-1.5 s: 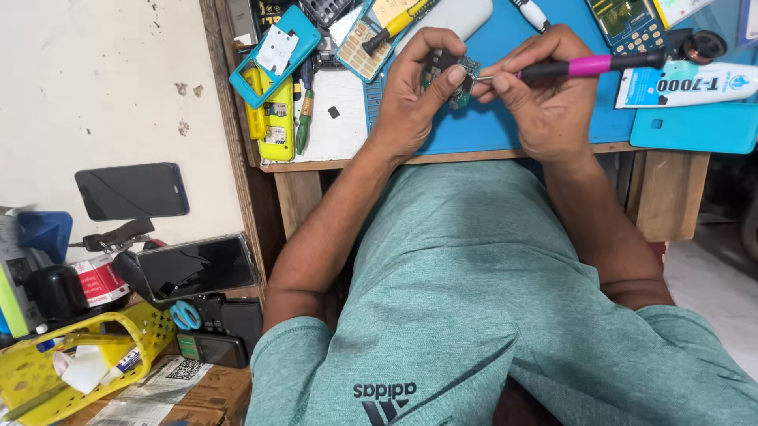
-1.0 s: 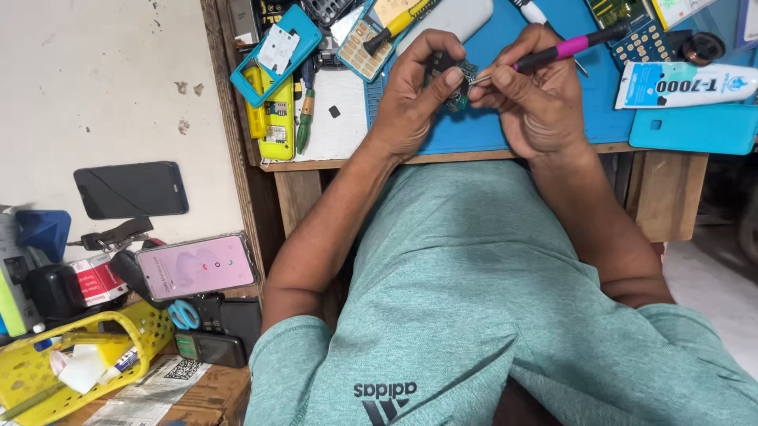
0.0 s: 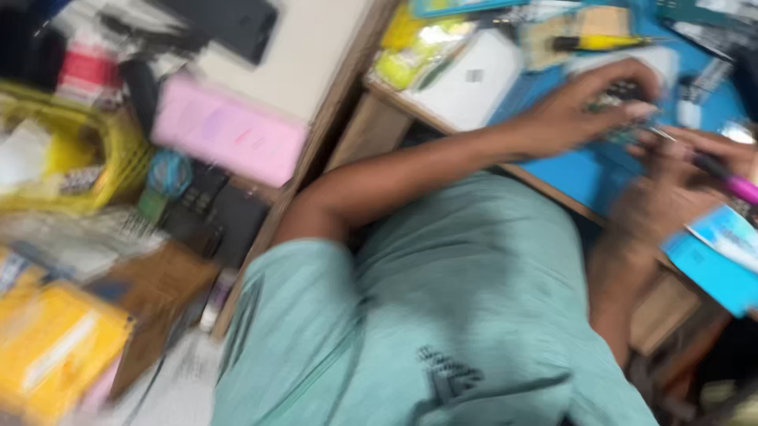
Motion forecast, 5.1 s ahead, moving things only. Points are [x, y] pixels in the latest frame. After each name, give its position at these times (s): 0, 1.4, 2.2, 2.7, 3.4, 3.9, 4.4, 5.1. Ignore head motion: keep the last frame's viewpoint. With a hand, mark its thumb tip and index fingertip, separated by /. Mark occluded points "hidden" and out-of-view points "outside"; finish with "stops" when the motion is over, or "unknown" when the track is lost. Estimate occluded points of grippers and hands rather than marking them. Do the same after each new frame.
small green and black circuit board: [621, 106] [635, 147] [687, 116] [682, 110] [679, 94] [686, 107] [686, 107] [672, 112]
pink and black screwdriver: [725, 178] [252, 174] [238, 69] [342, 116] outside outside outside outside
left hand: [650, 112]/[662, 95] [658, 148]/[670, 143] [709, 109]/[716, 104] [703, 104]/[710, 97] [675, 140]/[713, 76] [673, 147]/[717, 91] [678, 149]/[720, 97] [667, 157]/[712, 99]
right hand: [678, 138]/[680, 137] [252, 185]/[231, 121] [257, 123]/[250, 98] [328, 132]/[315, 68] outside [744, 131]/outside [728, 127]/[745, 127] [720, 131]/[724, 133]

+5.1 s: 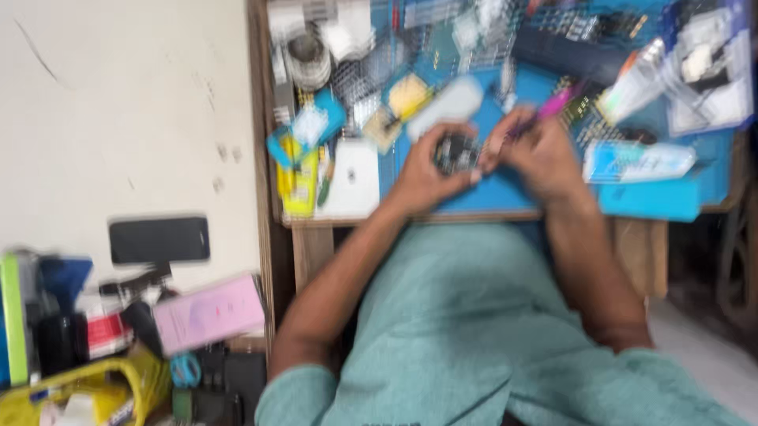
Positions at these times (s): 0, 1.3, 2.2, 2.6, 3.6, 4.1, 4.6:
small green and black circuit board: [457, 153] [452, 160] [446, 170] [441, 167] [441, 175] stops
pink and black screwdriver: [545, 114] [522, 114] [497, 135] [523, 135] [511, 136] [511, 138] [518, 140]
left hand: [481, 178]/[472, 130] [481, 175]/[467, 137] [471, 194]/[458, 156] [467, 187]/[451, 149] [469, 192]/[456, 160] [472, 194]/[458, 163] [446, 158]/[456, 153]
right hand: [493, 143]/[500, 140] [485, 137]/[502, 118] [476, 152]/[483, 141] [492, 147]/[501, 136] [473, 156]/[493, 147] [483, 153]/[492, 150] [480, 156]/[494, 152]

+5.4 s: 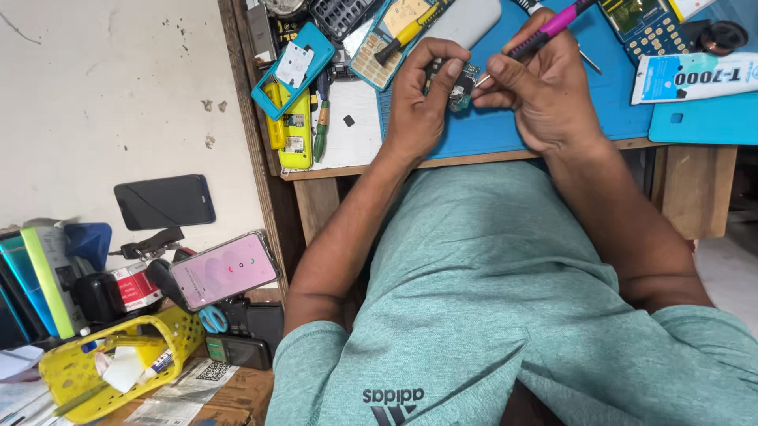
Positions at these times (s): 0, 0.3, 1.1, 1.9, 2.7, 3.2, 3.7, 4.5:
pink and black screwdriver: [547, 31] [540, 32] [546, 34] [558, 46] [553, 46] [541, 40] [552, 47] [563, 53]
right hand: [496, 55]/[517, 42] [495, 54]/[508, 47] [494, 60]/[513, 53] [496, 70]/[518, 63] [491, 72]/[515, 65] [494, 65]/[510, 55] [496, 67]/[514, 60] [500, 67]/[526, 51]

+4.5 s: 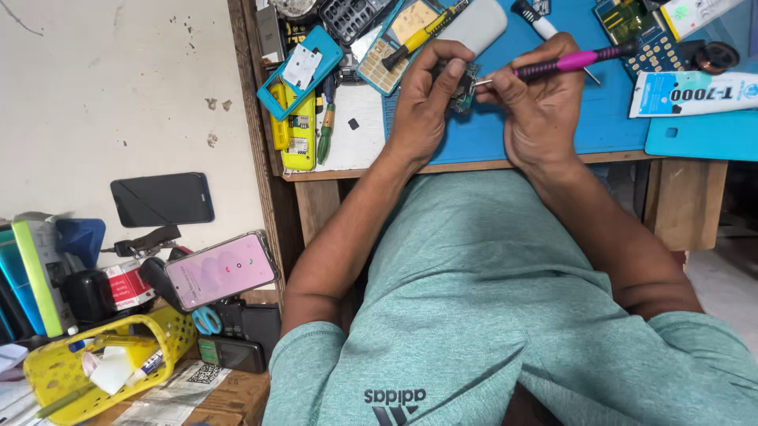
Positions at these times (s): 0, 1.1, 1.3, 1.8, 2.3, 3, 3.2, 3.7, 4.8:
small green and black circuit board: [458, 85] [462, 89] [461, 91] [464, 89] [466, 87] [465, 92] [466, 94] [465, 56] [461, 79]
pink and black screwdriver: [563, 64] [572, 66] [567, 62] [575, 72] [569, 77] [563, 66] [561, 69] [595, 37] [544, 103]
left hand: [458, 65]/[471, 57] [462, 79]/[469, 61] [463, 81]/[473, 66] [463, 82]/[473, 58] [463, 79]/[475, 56] [461, 79]/[478, 66] [461, 82]/[478, 68] [459, 35]/[472, 17] [467, 35]/[473, 0]
right hand: [502, 75]/[527, 61] [510, 77]/[534, 64] [511, 73]/[531, 64] [508, 79]/[538, 65] [504, 76]/[535, 66] [507, 69]/[527, 65] [508, 72]/[528, 64] [532, 36]/[557, 25] [479, 102]/[482, 77]

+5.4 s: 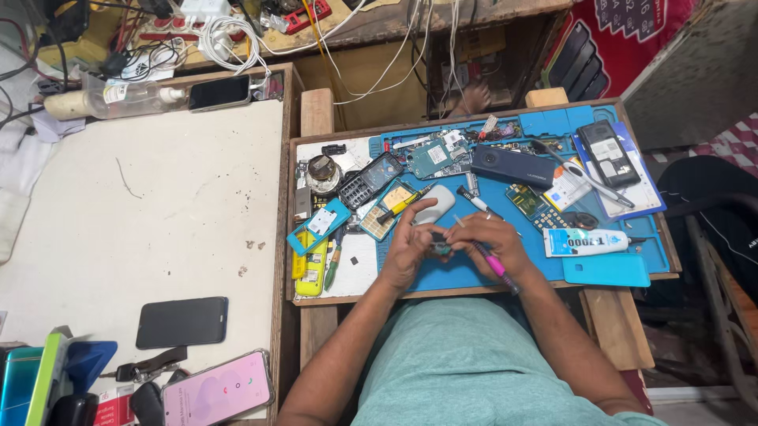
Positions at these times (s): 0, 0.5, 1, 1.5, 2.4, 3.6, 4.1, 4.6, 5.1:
pink and black screwdriver: [490, 259] [490, 259] [479, 275] [477, 274] [485, 272] [493, 263] [494, 262] [492, 264] [504, 261]
left hand: [428, 236]/[434, 205] [429, 228]/[444, 212] [430, 240]/[439, 219] [435, 245]/[444, 219] [437, 250]/[445, 222] [425, 240]/[444, 222] [425, 240]/[442, 221] [425, 240]/[442, 226] [424, 241]/[441, 229]
right hand: [452, 246]/[452, 240] [454, 239]/[455, 235] [456, 241]/[454, 237] [454, 242]/[456, 242] [453, 245]/[459, 244] [460, 238]/[460, 234] [461, 237]/[460, 235] [458, 240]/[459, 236] [483, 241]/[487, 223]

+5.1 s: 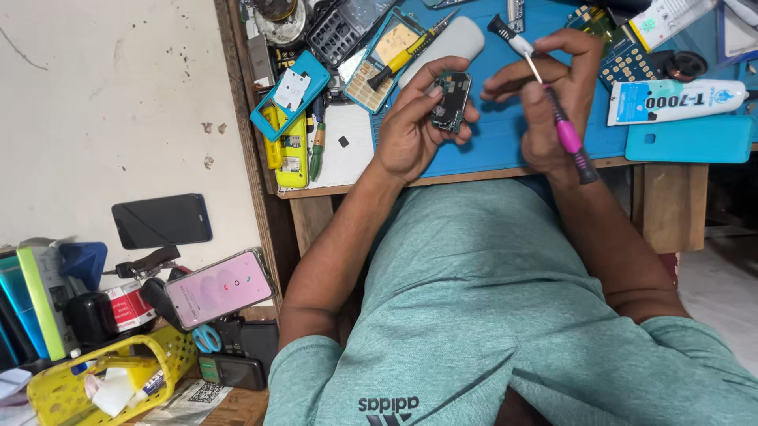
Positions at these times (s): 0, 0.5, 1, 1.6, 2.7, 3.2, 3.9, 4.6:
small green and black circuit board: [450, 102] [454, 97] [470, 110] [457, 108] [451, 78] [450, 83] [451, 86] [450, 108]
pink and black screwdriver: [563, 123] [554, 114] [551, 105] [550, 109] [584, 32] [584, 36] [592, 31] [565, 57]
left hand: [436, 86]/[464, 61] [437, 83]/[463, 56] [449, 100]/[479, 56] [447, 92]/[478, 66] [464, 82]/[471, 51] [483, 109]/[476, 46] [470, 94]/[483, 37] [478, 132]/[471, 66]
right hand: [536, 92]/[545, 54] [514, 76]/[530, 81] [510, 74]/[523, 75] [509, 95]/[517, 75] [528, 36]/[516, 21] [521, 38]/[520, 21] [532, 38]/outside [508, 88]/[544, 57]

